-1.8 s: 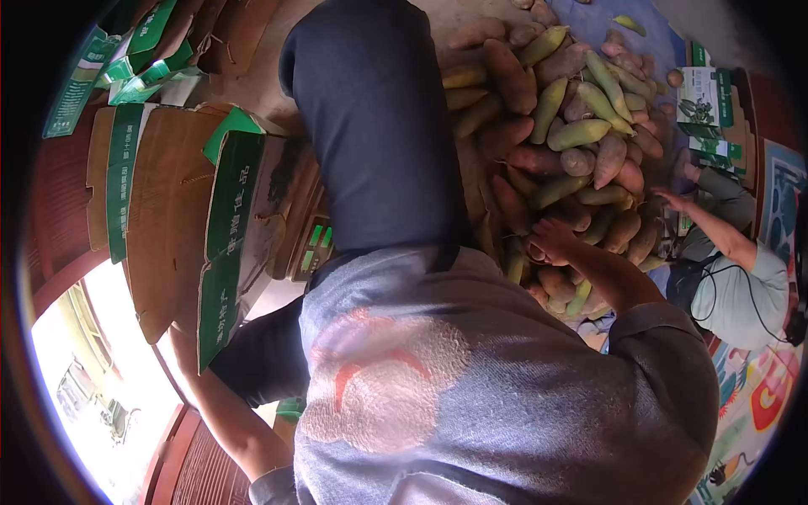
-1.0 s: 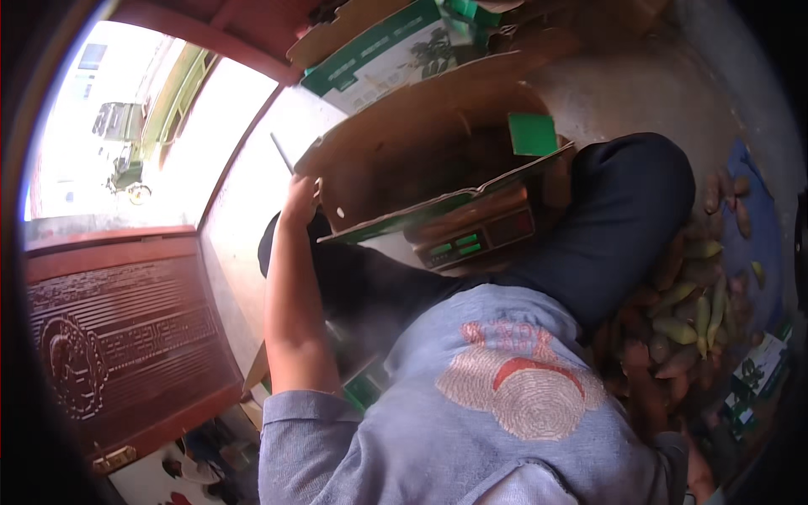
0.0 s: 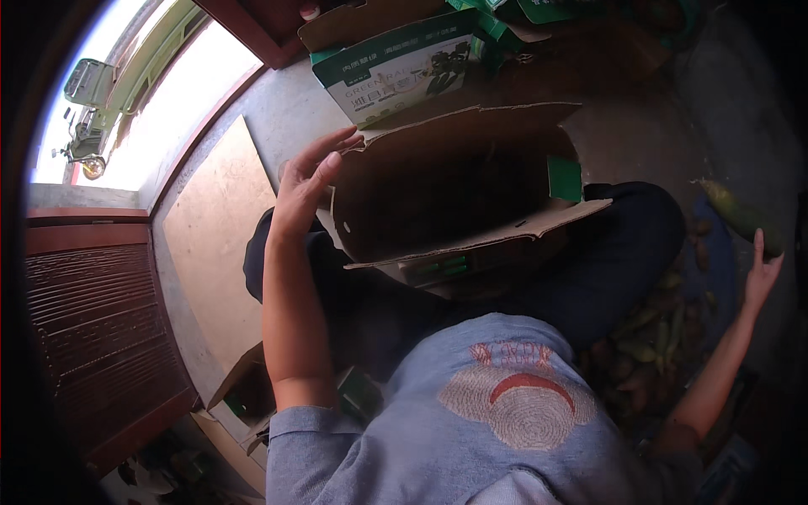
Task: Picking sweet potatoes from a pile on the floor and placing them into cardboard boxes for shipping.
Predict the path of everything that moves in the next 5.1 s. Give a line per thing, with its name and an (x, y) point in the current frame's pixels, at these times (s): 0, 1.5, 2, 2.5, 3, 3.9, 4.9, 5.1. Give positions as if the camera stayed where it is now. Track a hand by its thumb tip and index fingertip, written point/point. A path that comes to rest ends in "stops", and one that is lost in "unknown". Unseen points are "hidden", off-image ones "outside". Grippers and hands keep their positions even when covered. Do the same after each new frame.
reddish sweet potato: (600, 346) (600, 346) (600, 346) (598, 336) (594, 330) (700, 255) (416, 211) (416, 207)
left hand: (335, 150)/(351, 134) (331, 163)/(348, 154) (271, 164)/(269, 148) (272, 168)/(275, 159) (285, 181)/(286, 165) (315, 129)/(333, 115) (363, 165)/(370, 151) (360, 171)/(369, 158)
right hand: (762, 233)/(771, 225) (601, 134)/(578, 107) (637, 344)/(640, 338) (606, 346)/(610, 340) (590, 336)/(606, 309) (692, 276)/(708, 260) (455, 203)/(419, 174) (488, 201)/(456, 178)

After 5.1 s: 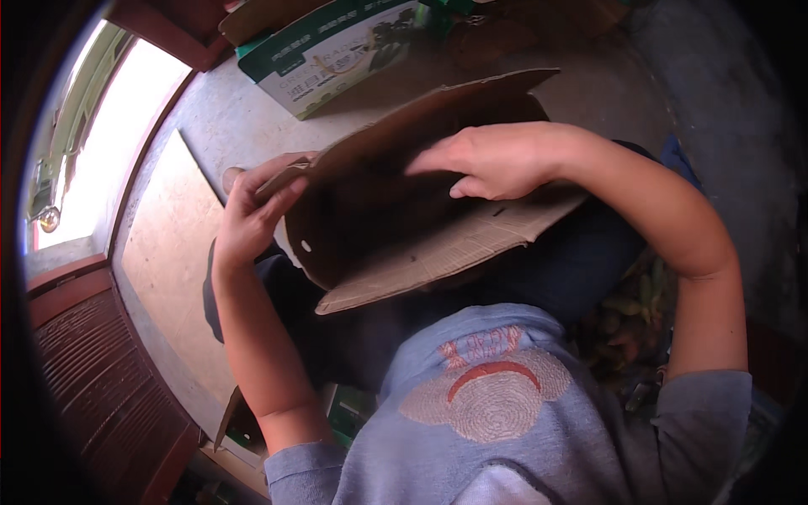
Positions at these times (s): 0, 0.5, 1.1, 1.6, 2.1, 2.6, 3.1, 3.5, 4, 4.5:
plump green sweet potato: (629, 303) (629, 303) (629, 303) (617, 304) (597, 308) (596, 311) (595, 317) (679, 224) (406, 194) (452, 193)
left hand: (302, 181)/(311, 162) (204, 168)/(249, 133) (226, 193)/(224, 177) (217, 208)/(216, 192) (245, 170)/(243, 146) (213, 189)/(220, 162) (210, 187)/(218, 161) (230, 171)/(269, 140) (290, 179)/(297, 155) (285, 186)/(292, 162)
right hand: (460, 191)/(418, 168) (640, 261)/(641, 252) (614, 295)/(616, 287) (611, 302)/(610, 290) (597, 317)/(600, 296) (587, 320)/(584, 310) (590, 318)/(589, 305) (670, 237)/(689, 226) (458, 208)/(436, 161) (444, 171)/(414, 135)

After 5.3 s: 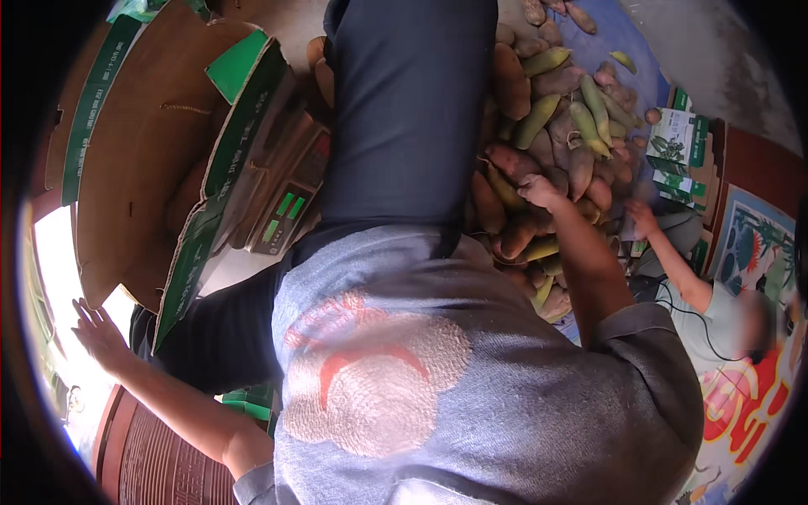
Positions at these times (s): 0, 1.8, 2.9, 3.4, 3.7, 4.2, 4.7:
long brown sweet potato: (487, 202) hidden (212, 132) stops
left hand: (77, 331)/(75, 312) (85, 299)/(85, 269) (114, 450)/(117, 437) outside outside outside (125, 461)/(163, 473)

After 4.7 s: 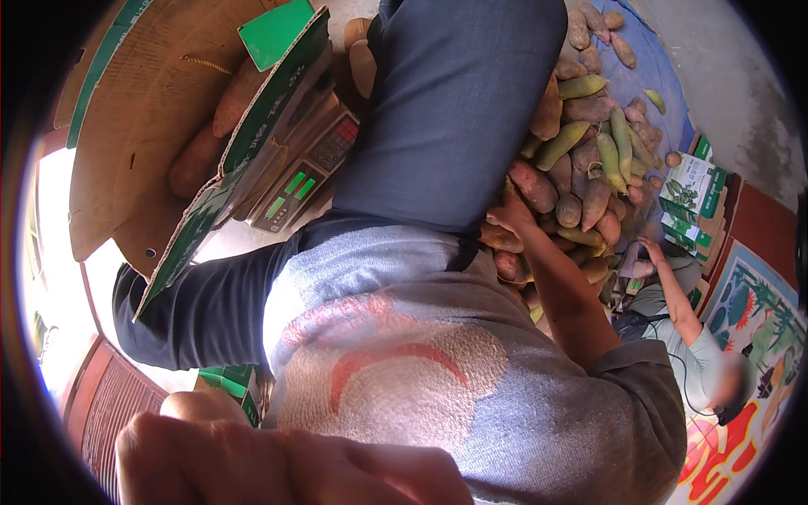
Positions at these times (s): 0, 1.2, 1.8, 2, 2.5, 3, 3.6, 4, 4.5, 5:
oval purplish sweet potato: (496, 198) outside (204, 191) stops
long yellow-green sweet potato: (521, 206) (521, 206) (521, 206) (521, 206) (521, 206) (513, 191) (516, 173) (519, 166) (520, 129) (535, 124)
left hand: (100, 451)/(139, 470) (77, 222)/(80, 194) (100, 221)/(103, 203) (78, 242)/(89, 209) (75, 256)/(80, 249) (84, 277)/(88, 269) (82, 284)/(88, 276) stops

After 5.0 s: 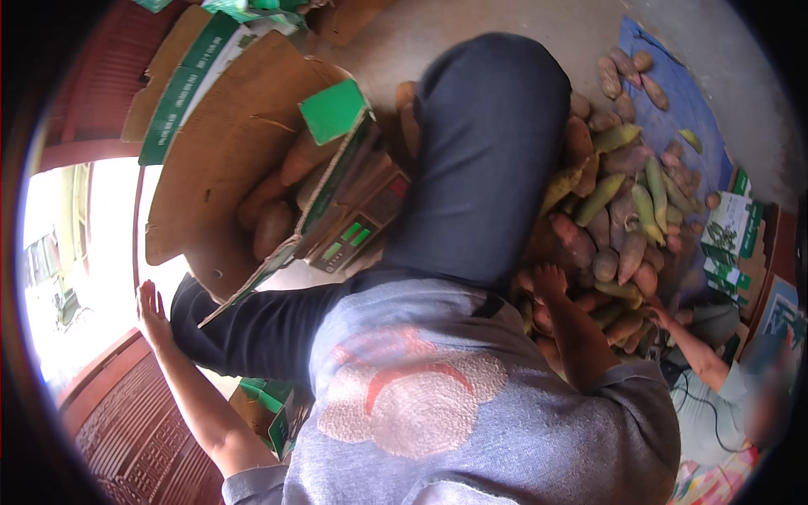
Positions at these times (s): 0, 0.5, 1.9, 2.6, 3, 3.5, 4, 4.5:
thick brown sweet potato: (537, 279) (537, 261) (244, 205) (257, 175) stops
long yellow-green sweet potato: (563, 186) (563, 186) (563, 186) (563, 186) (563, 186) (563, 186) (577, 179) outside
left hand: (140, 289)/(145, 280) (137, 286)/(142, 276) (170, 242)/(169, 224) (166, 248)/(166, 231) (124, 268)/(140, 245) (139, 290)/(137, 276) (125, 269)/(125, 250) (132, 254)/(143, 213)
right hand: (536, 292)/(539, 267) (537, 282)/(542, 259) (255, 198)/(233, 182) (626, 38)/(622, 16) (558, 220)/(564, 208) (540, 187)/(564, 195) (581, 174)/(577, 171) outside

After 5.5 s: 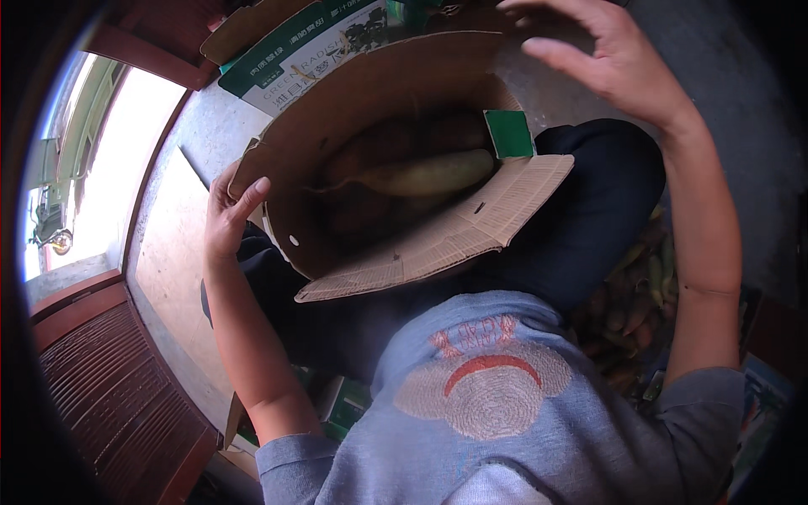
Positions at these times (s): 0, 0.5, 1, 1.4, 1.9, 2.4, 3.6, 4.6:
left hand: (262, 180)/(264, 156) (175, 175)/(203, 146) (182, 170)/(203, 145) (191, 166)/(217, 136) (177, 162)/(198, 130) (190, 170)/(205, 147) (207, 168)/(238, 136) (187, 172)/(226, 136)
right hand: (544, 53)/(526, 18) (616, 233)/(615, 224) (651, 204)/(653, 197) (489, 131)/(471, 105) (439, 189)/(421, 158) unknown

